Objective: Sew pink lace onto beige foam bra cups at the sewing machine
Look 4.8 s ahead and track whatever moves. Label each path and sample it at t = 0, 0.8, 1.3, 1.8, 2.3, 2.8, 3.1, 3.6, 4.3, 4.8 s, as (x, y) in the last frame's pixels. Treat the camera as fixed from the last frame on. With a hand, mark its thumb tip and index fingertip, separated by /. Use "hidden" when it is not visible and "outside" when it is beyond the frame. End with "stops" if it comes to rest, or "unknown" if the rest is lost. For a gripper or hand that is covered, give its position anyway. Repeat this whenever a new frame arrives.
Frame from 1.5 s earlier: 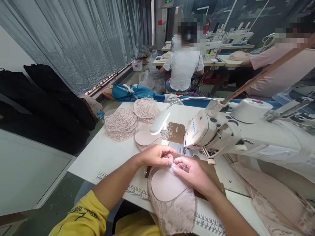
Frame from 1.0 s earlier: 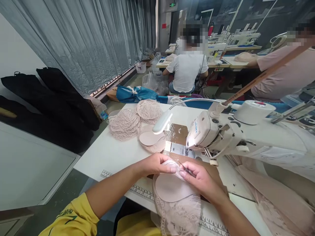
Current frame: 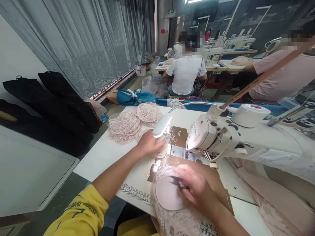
beige foam bra cup with pink lace: (173, 197) (188, 201) (187, 201) (190, 202) (190, 203) (191, 207) (189, 207) (191, 205) (191, 205) (196, 208)
beige foam bra cup with pink lace: (158, 147) (153, 167) (154, 177) (155, 180) (156, 180) (153, 174) (155, 174) (157, 173) (158, 175) (153, 178)
black metal thread snips: (179, 183) (182, 164) (182, 166) (179, 166) (178, 167) (182, 174) (179, 166) (176, 163) (175, 163) (221, 197)
left hand: (165, 144)/(163, 137) (165, 157)/(167, 152) (174, 169)/(171, 166) (174, 169)/(172, 169) (175, 172)/(172, 171) (158, 164)/(155, 161) (167, 164)/(166, 162) (172, 162)/(172, 164) (175, 168)/(164, 166) (161, 171)/(161, 166)
right hand: (180, 183)/(171, 172) (172, 162)/(170, 162) (174, 165)/(171, 164) (177, 168)/(172, 163) (176, 166)/(174, 167) (175, 170)/(178, 180) (171, 165)/(170, 166) (177, 163)/(173, 160) (174, 164)/(173, 164) (201, 194)/(205, 193)

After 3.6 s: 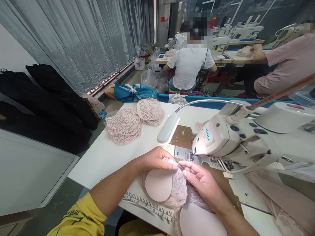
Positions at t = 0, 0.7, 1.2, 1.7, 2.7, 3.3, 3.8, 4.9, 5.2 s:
beige foam bra cup with pink lace: (162, 185) (163, 188) (159, 186) (132, 166) hidden hidden hidden hidden hidden
black metal thread snips: (182, 168) (180, 168) (234, 207) hidden hidden outside (255, 229) (161, 198) (210, 188)
bra cup with pink lace and sheer mesh: hidden hidden hidden hidden hidden outside outside (141, 220) (141, 226)
bra cup with pink lace and sheer mesh: hidden hidden hidden hidden hidden outside outside (113, 199) (110, 203)
left hand: (178, 169)/(177, 169) (181, 175)/(169, 172) (164, 177)/(164, 171) (129, 153)/(130, 154) (159, 171)/(165, 163) outside outside outside/(164, 215) (151, 228)/(163, 229)
right hand: (183, 169)/(178, 164) (181, 171)/(178, 169) (211, 203)/(214, 201) unknown

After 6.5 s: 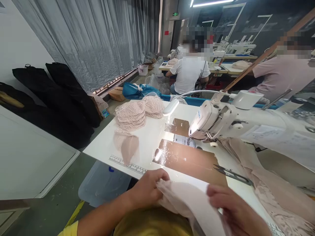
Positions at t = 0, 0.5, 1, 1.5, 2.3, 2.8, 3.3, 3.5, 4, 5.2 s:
bra cup with pink lace and sheer mesh: (190, 206) (182, 220) (185, 203) (187, 199) (182, 165) (175, 177) (177, 174) (178, 174) (182, 173) (178, 142)
left hand: (166, 189)/(169, 186) (180, 221)/(183, 177) (177, 186)/(172, 194) (183, 206)/(185, 182) (181, 193)/(182, 179) (177, 187)/(181, 171) (178, 176)/(177, 173) (180, 171)/(176, 176) (186, 180)/(183, 173) (190, 155)/(182, 160)
right hand: (207, 204)/(205, 202) (177, 223)/(181, 221) (188, 194)/(183, 189) (185, 194)/(183, 204) (196, 167)/(194, 170) (181, 176)/(181, 183) (180, 170)/(182, 180) (183, 168)/(183, 176) (185, 165)/(188, 176) (197, 159)/(186, 154)

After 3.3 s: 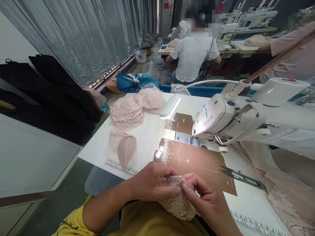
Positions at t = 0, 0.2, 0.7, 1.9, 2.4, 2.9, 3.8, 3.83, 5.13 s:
bra cup with pink lace and sheer mesh: (177, 198) (179, 197) (184, 197) (177, 148) (177, 142) (177, 137) (155, 144) (130, 151) (130, 151)
left hand: (180, 191)/(178, 185) (181, 184)/(177, 188) (189, 197)/(185, 185) (193, 160)/(184, 165) (189, 146)/(192, 144) (187, 145)/(191, 141) (146, 139)/(148, 131) (140, 139)/(141, 134) (155, 188)/(160, 157)
right hand: (182, 183)/(184, 192) (185, 179)/(185, 186) (188, 177)/(191, 187) (202, 161)/(188, 154) (204, 155)/(190, 147) (204, 157)/(190, 147) (197, 155)/(191, 149) (197, 155)/(191, 150) unknown

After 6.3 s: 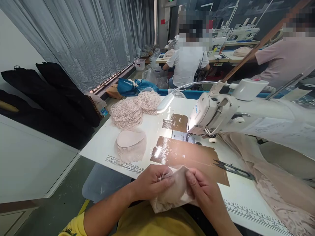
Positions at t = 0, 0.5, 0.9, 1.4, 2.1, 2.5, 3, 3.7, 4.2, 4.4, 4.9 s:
bra cup with pink lace and sheer mesh: (171, 190) (167, 175) (169, 179) (177, 175) (175, 183) (175, 189) (178, 184) (173, 176) (176, 174) (173, 171) (169, 188)
left hand: (175, 179)/(168, 186) (162, 150)/(162, 155) (162, 158)/(166, 150) (167, 172)/(167, 180) (168, 180)/(163, 181) (165, 196)/(168, 185) (156, 170)/(158, 165) (153, 170)/(159, 154) (151, 161)/(168, 162) (175, 193)/(180, 176) (167, 192)/(170, 165)
right hand: (186, 173)/(183, 181) (184, 210)/(187, 193) (179, 177)/(177, 187) (188, 164)/(181, 164) (192, 179)/(189, 185) (184, 179)/(181, 185) (187, 176)/(190, 184) (185, 170)/(178, 170) (187, 166)/(186, 165) (185, 164)/(183, 163) (170, 181)/(173, 184)

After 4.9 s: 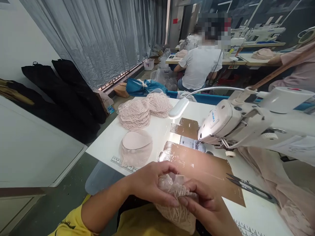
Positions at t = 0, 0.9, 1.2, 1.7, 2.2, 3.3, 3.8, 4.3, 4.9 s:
bra cup with pink lace and sheer mesh: (176, 200) (183, 199) (190, 198) (170, 153) (178, 145) (179, 144) (180, 140) (183, 175) (180, 175)
left hand: (176, 208)/(179, 176) (186, 178)/(184, 181) (192, 180)/(189, 182) (164, 133)/(160, 138) (190, 161)/(191, 163) (196, 148)/(198, 148) (189, 145)/(192, 139) (185, 161)/(197, 165) (193, 153)/(186, 147)
right hand: (180, 196)/(182, 199) (189, 177)/(191, 179) (196, 176)/(197, 183) (219, 165)/(213, 166) (208, 159)/(198, 156) (210, 163)/(195, 152) (209, 162)/(195, 153) (207, 162)/(197, 157) (203, 165)/(193, 163)

